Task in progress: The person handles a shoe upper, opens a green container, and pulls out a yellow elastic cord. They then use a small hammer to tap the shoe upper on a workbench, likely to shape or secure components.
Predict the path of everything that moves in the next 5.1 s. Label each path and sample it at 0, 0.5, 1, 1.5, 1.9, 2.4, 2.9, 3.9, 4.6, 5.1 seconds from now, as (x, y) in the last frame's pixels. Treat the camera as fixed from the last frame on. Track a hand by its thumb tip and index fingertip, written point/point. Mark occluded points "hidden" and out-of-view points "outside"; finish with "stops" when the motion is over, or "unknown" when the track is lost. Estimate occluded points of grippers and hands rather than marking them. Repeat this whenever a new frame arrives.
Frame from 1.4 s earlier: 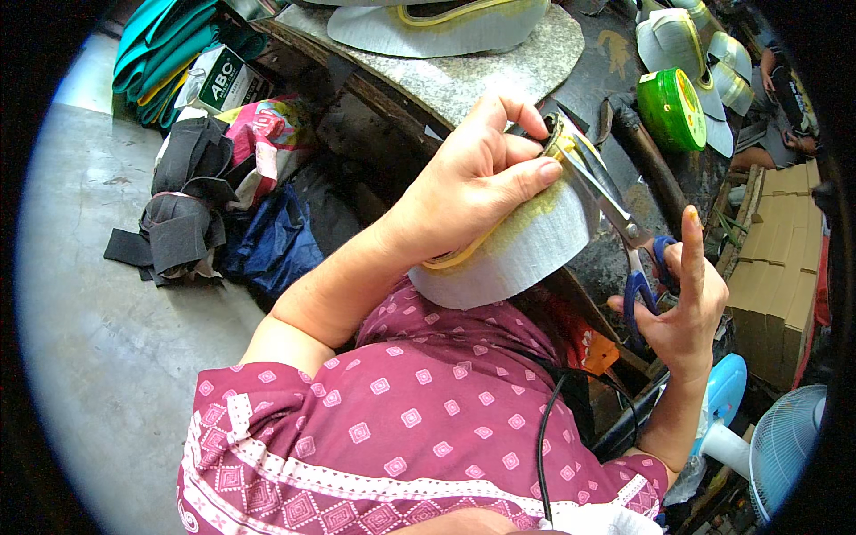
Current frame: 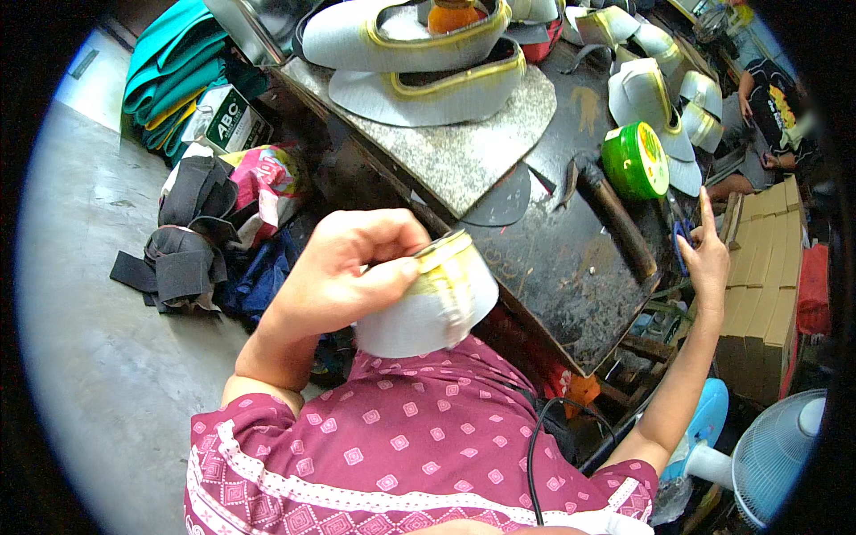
grey shoe upper with yellow trim: (428, 301) (349, 229) outside outside (360, 8) stops
green round container: (623, 163) (623, 163) (623, 163) (623, 163) (623, 163) (621, 161) (608, 272) (609, 216) (620, 219) (613, 218)
green lid with printed label: (650, 159) (650, 159) (650, 159) (650, 159) (650, 159) (652, 160) (644, 265) (622, 197) (630, 204) (624, 206)
small wooden-handled hammer: (613, 214) (613, 214) (613, 214) (613, 214) (613, 214) (613, 214) (606, 207) (595, 127) stops
left hand: (413, 272)/(423, 269) (328, 183)/(323, 172) outside outside (495, 123)/(498, 88) (493, 117)/(497, 91) (579, 201)/(601, 187) (597, 236)/(634, 155) (619, 244)/(641, 162) (617, 241)/(645, 163)
right hand: (681, 240)/(706, 190) (668, 221)/(692, 174) (677, 220)/(702, 198) (675, 219)/(699, 198) (661, 201)/(699, 174) (621, 187)/(671, 127) (617, 319)/(655, 219) (601, 253)/(673, 166) (590, 242)/(681, 187) (576, 236)/(675, 183)

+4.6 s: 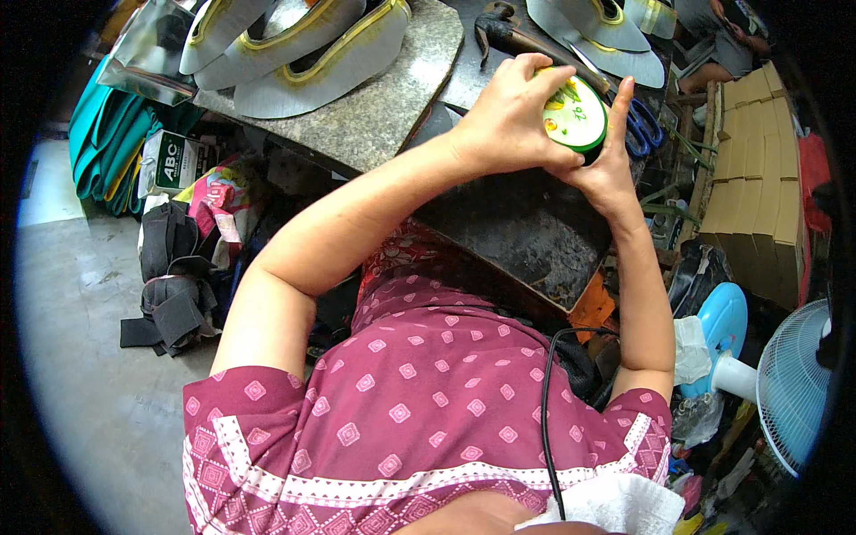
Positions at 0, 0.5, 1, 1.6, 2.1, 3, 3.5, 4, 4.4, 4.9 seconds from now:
green round container: (568, 131) (559, 132) (546, 128) (539, 127) stops
green lid with printed label: (571, 112) (564, 116) (559, 59) (541, 64) (531, 72) stops
yellow elastic cord: hidden hidden (537, 125) (537, 125) (522, 130) (427, 61) (376, 112) (386, 116) (373, 102) (389, 106)
left hand: (574, 159)/(575, 63) (570, 156)/(580, 63) (587, 84)/(549, 45) (512, 70)/(493, 63) (491, 147)/(483, 139) (305, 62)/(297, 59) (241, 158)/(236, 160) (256, 153)/(251, 151) (237, 147)/(233, 145) (261, 150)/(265, 147)
right hand: (543, 163)/(634, 81) (524, 160)/(625, 77) (532, 150)/(641, 85) (577, 81)/(583, 42) (576, 133)/(576, 102) (542, 108)/(540, 106) (573, 102)/(574, 97) (555, 112)/(559, 100) (571, 109)/(577, 101) (566, 111)/(567, 103)

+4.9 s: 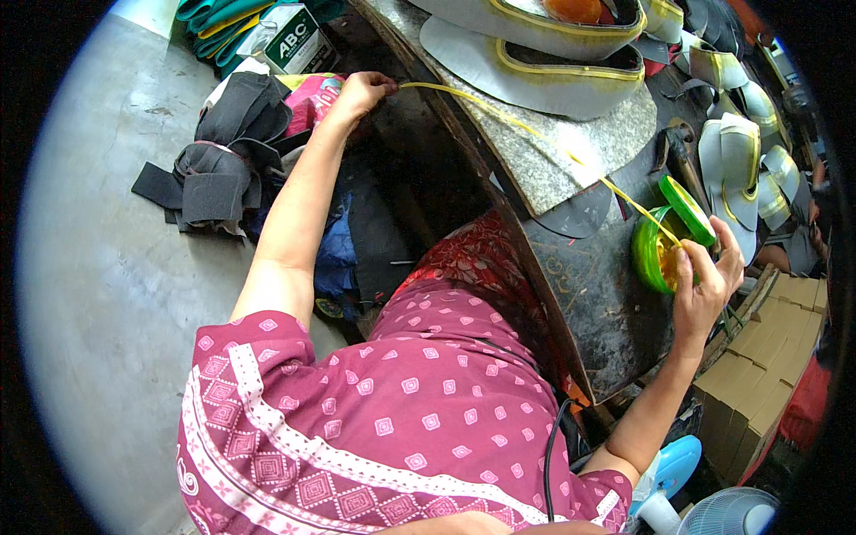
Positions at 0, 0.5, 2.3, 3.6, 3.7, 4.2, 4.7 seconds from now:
yellow elastic cord: (551, 140) (555, 153) (557, 136) (473, 97) (512, 115) (498, 109) (484, 101)
left hand: (390, 88)/(394, 87) (363, 68)/(345, 58) (436, 56)/(442, 44) (597, 154)/(624, 141) (665, 223)/(674, 215) (640, 159)/(640, 150) (622, 153)/(641, 143)

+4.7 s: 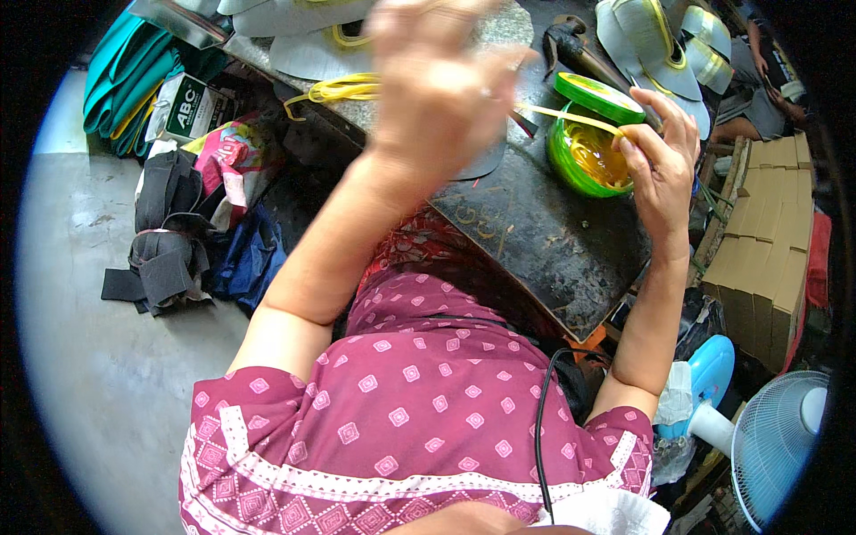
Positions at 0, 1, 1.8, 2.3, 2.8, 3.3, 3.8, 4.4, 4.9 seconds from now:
yellow elastic cord: (345, 88) (389, 88) (412, 88) (382, 88) (423, 91) (375, 88) (366, 88) (413, 92) (384, 92)
left hand: (485, 70)/(500, 50) (322, 47)/(325, 18) (366, 27)/(362, 18) (605, 135)/(613, 119) (388, 35)/(392, 22) (571, 128)/(582, 114) (536, 88)/(529, 75) (407, 74)/(412, 44) (618, 127)/(616, 106)
right hand: (624, 139)/(622, 134) (630, 141)/(631, 137) (621, 140)/(620, 140) (627, 137)/(625, 132) (614, 140)/(616, 135) (623, 141)/(623, 133) (617, 140)/(619, 135) (620, 140)/(620, 134) (622, 123)/(621, 111)

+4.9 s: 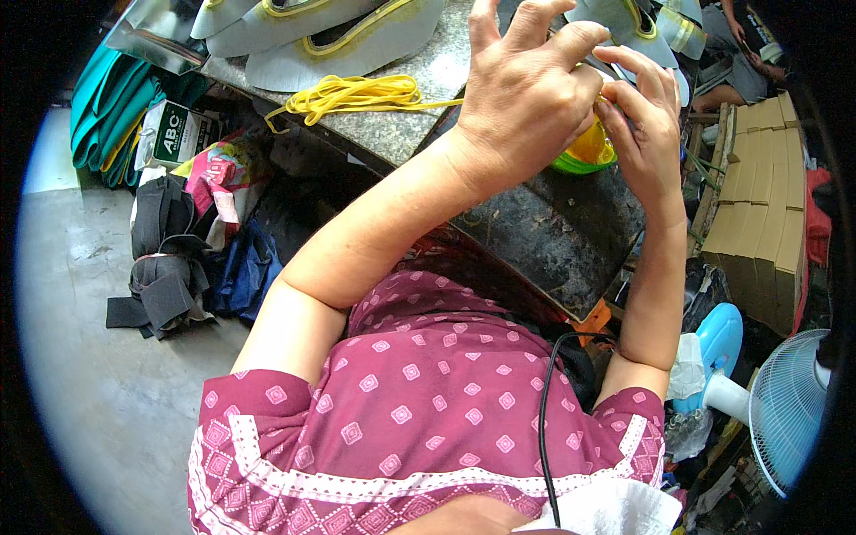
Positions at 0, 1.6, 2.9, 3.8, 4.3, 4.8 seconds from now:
yellow elastic cord: (356, 95) (387, 94) (360, 104) (354, 100) stops
left hand: (590, 100)/(584, 80) (345, 46)/(343, 35) (290, 71)/(284, 64) (553, 85)/(548, 68) (273, 84)/(274, 55) (586, 116)/(581, 101)
right hand: (595, 97)/(593, 85) (590, 115)/(594, 113) (594, 122)/(595, 122) (585, 111)/(584, 107) (590, 115)/(591, 111) (600, 118)/(601, 110)

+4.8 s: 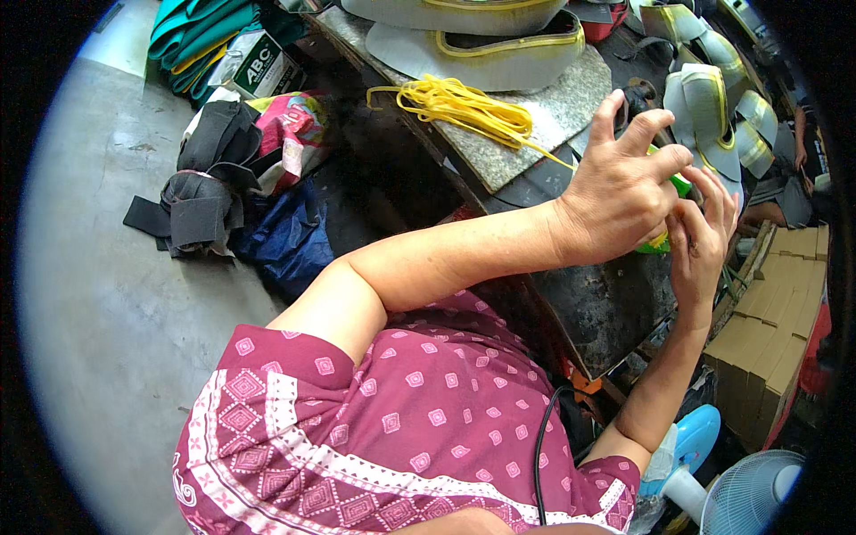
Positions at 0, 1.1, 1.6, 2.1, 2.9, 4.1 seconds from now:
yellow elastic cord: (464, 110) (472, 109) (494, 116) (465, 109) (463, 110) (477, 113)
left hand: (660, 205)/(661, 190) (654, 212)/(660, 197) (461, 54)/(461, 50) (650, 210)/(649, 199) (370, 55)/(368, 28) (451, 58)/(456, 26)

